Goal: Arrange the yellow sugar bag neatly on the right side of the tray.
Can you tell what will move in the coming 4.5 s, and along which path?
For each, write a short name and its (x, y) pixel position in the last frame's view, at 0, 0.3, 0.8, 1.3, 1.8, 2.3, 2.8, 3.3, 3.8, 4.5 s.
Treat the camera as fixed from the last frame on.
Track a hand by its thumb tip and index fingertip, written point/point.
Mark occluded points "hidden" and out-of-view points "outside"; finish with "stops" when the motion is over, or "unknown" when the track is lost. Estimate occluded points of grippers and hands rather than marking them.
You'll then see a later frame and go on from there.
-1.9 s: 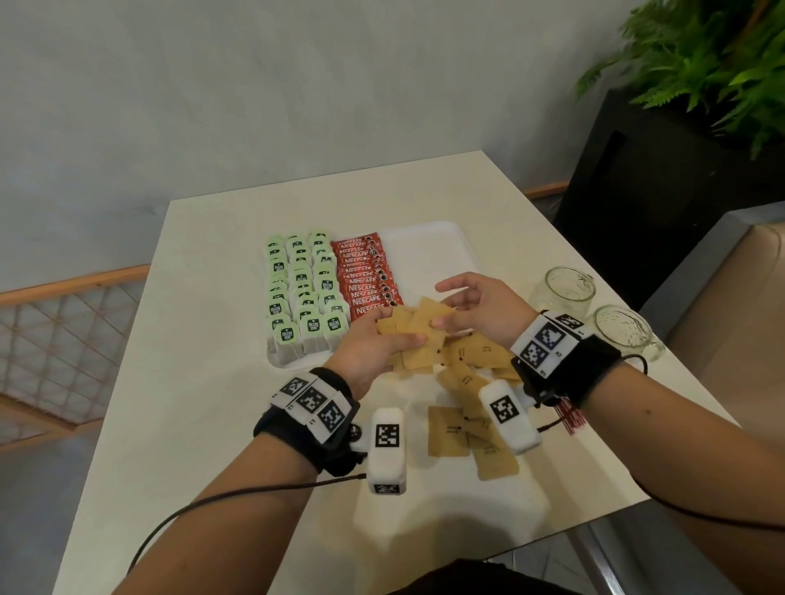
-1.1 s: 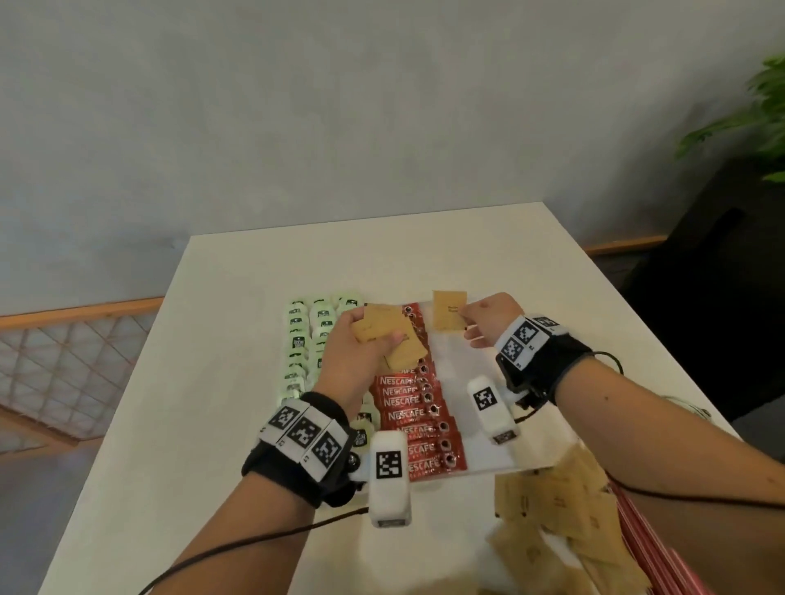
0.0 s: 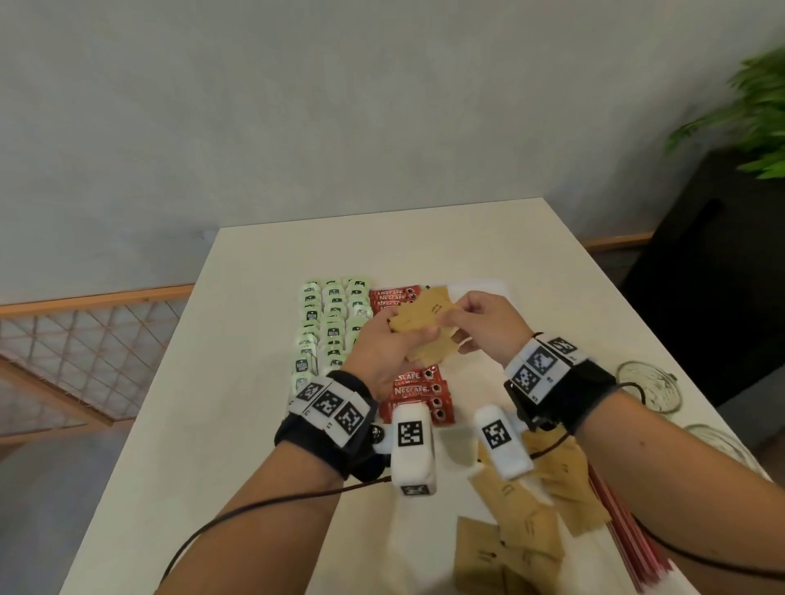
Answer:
first bunch of yellow sugar packets: (420, 334) (419, 337) (435, 343) (390, 312) (392, 313) (407, 325) (406, 337) (421, 354) (387, 326) (384, 323)
yellow sugar packet: (430, 308) (474, 335) (469, 351) (474, 297) (463, 298) stops
yellow sugar packet: hidden hidden hidden hidden hidden hidden (459, 347) (457, 358) (460, 328) (438, 308)
left hand: (440, 332)/(427, 315) (440, 344)/(428, 324) (454, 346)/(444, 326) (399, 308)/(378, 296) (387, 312)/(391, 304) (411, 329)/(406, 312) (415, 347)/(415, 324) (437, 359)/(436, 338) (390, 321)/(380, 305) (388, 325)/(382, 308)
right hand: (439, 316)/(452, 320) (480, 328)/(494, 325) (464, 336)/(465, 334) (480, 306)/(485, 306) (468, 299)/(484, 303) (459, 305)/(459, 312) (463, 346)/(478, 345) (459, 354)/(450, 327) (468, 335)/(474, 333) (447, 305)/(458, 308)

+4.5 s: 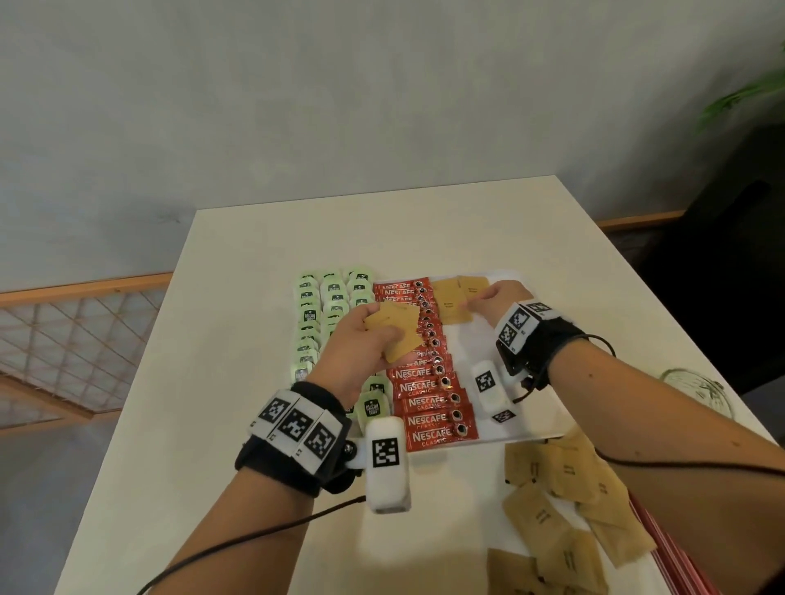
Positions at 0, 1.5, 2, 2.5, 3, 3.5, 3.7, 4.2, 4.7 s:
first bunch of yellow sugar packets: (396, 328) (444, 353) (430, 320) (414, 338) (424, 342) hidden hidden hidden hidden
yellow sugar packet: hidden (480, 338) (469, 341) (484, 301) stops
yellow sugar packet: hidden hidden hidden hidden hidden (456, 348) (457, 359) (456, 345) (461, 323)
left hand: (402, 330)/(393, 308) (488, 366)/(483, 344) (450, 329)/(454, 313) (410, 321)/(415, 317) (428, 338)/(428, 318) (464, 335)/(451, 331) (459, 341)/(447, 323) (451, 330)/(446, 327) (391, 314)/(387, 310)
right hand: (462, 301)/(475, 304) (505, 339)/(501, 344) (481, 343)/(480, 343) (494, 302)/(499, 316) (477, 319)/(493, 318) (455, 367)/(462, 372) (473, 344)/(474, 354) (466, 349)/(466, 353) (474, 325)/(476, 335)

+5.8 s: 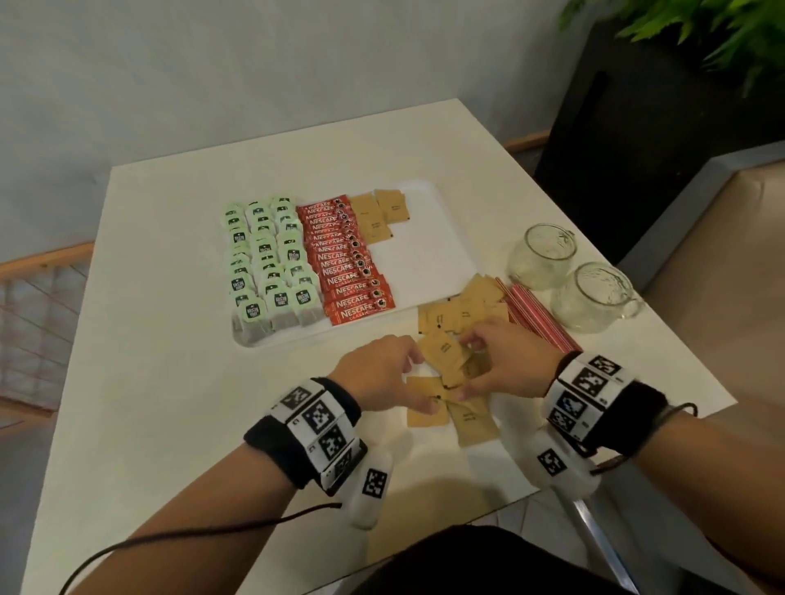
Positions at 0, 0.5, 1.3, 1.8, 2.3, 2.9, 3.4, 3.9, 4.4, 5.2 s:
second bunch of yellow sugar packets: hidden (418, 390) (431, 348) (396, 355) (393, 357) (399, 359) (389, 336) (383, 305) (323, 218) (348, 208)
yellow sugar packet: hidden hidden hidden hidden hidden (463, 377) (450, 365) (409, 302) (409, 208) (387, 200)
left hand: (440, 409)/(422, 360) (426, 400)/(414, 368) (418, 329)/(435, 345) (387, 331)/(392, 337) (391, 334)/(404, 343) (407, 340)/(409, 343) (393, 326)/(392, 316) (390, 295)/(393, 287) (327, 209)/(329, 211) (367, 219)/(359, 199)
right hand: (452, 399)/(459, 341) (453, 409)/(461, 372) (441, 338)/(471, 354) (426, 346)/(476, 355) (416, 338)/(427, 343) (465, 406)/(469, 362) (454, 384)/(464, 363) (414, 317)/(415, 303) (420, 205)/(422, 205) (379, 180)/(381, 193)

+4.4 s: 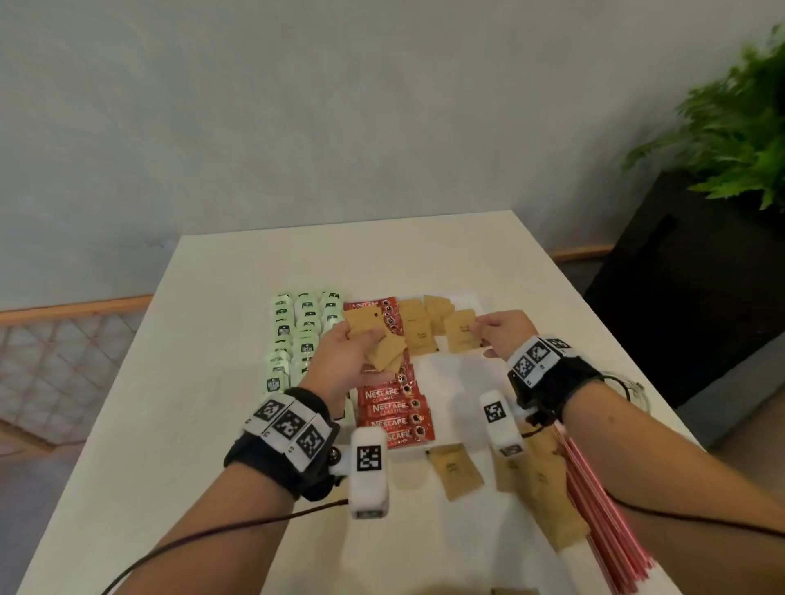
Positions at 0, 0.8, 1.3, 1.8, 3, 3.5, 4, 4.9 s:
second bunch of yellow sugar packets: (374, 336) (402, 331) (400, 383) (427, 379) (362, 343) (389, 336) (409, 368) hidden
yellow sugar packet: (461, 330) (443, 325) stops
yellow sugar packet: hidden hidden (453, 337) (436, 336) (422, 348) hidden hidden (422, 347)
yellow sugar packet: hidden hidden hidden hidden hidden (410, 363) (443, 374) (463, 343)
left hand: (381, 329)/(381, 328) (421, 347)/(413, 320) (411, 382)/(412, 371) (446, 369)/(443, 360) (357, 334)/(354, 320) (398, 330)/(396, 314) (411, 353)/(422, 351) (356, 314)/(374, 311)
right hand: (472, 326)/(473, 323) (436, 302)/(435, 313) (467, 324)/(464, 331) (458, 338)/(459, 340) (433, 353)/(440, 358) (405, 363)/(412, 367) (443, 369)/(443, 368) (471, 344)/(473, 341)

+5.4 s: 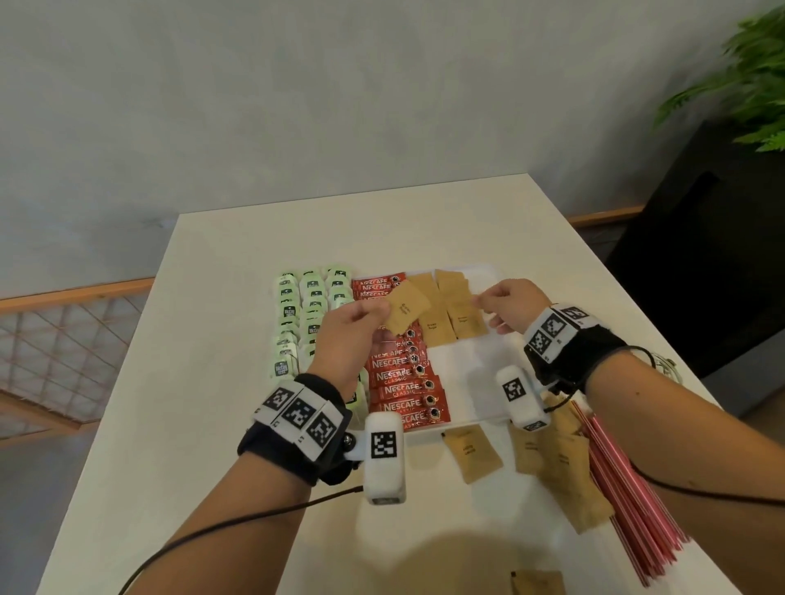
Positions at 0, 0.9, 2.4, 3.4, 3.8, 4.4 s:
yellow sugar packet: (404, 307) (444, 349) (448, 356) stops
yellow sugar packet: (472, 451) (472, 451) (484, 510) (510, 529) hidden hidden
yellow sugar packet: (537, 583) (537, 583) (534, 585) (501, 479) hidden hidden
third bunch of yellow sugar packets: hidden hidden hidden hidden (469, 477) (487, 460)
left hand: (387, 306)/(394, 304) (425, 336)/(420, 316) (484, 510)/(477, 491) (545, 520)/(530, 500) (487, 477)/(486, 460) (542, 480)/(522, 445)
right hand: (471, 298)/(481, 307) (450, 343)/(460, 346) outside/(534, 563) (523, 514)/(526, 474) (531, 449)/(562, 424) (541, 450)/(549, 456)

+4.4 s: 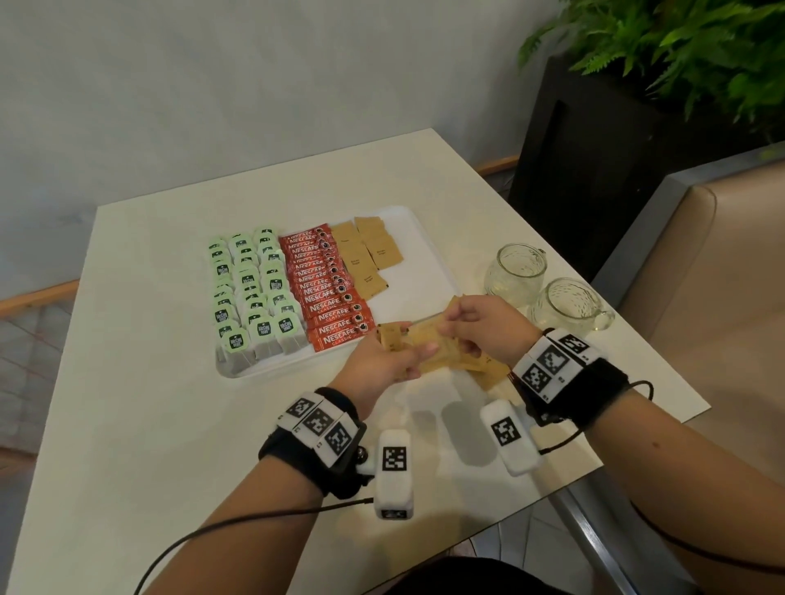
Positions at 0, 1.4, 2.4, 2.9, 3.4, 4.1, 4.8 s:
third bunch of yellow sugar packets: (400, 342) (401, 345) hidden hidden (355, 274) (361, 301) (349, 276)
yellow sugar packet: hidden (430, 309) (397, 261) (392, 265) (391, 262) hidden hidden
left hand: (439, 342)/(428, 328) (429, 333)/(429, 330) (370, 291)/(350, 277) (356, 268)/(355, 265) (359, 264)/(381, 259) (382, 304)/(383, 312) (367, 276)/(350, 292)
right hand: (442, 328)/(446, 328) (431, 308)/(448, 305) (406, 261)/(412, 259) (396, 267)/(407, 264) (405, 255)/(405, 261) (392, 272)/(398, 274) (373, 267)/(377, 264)

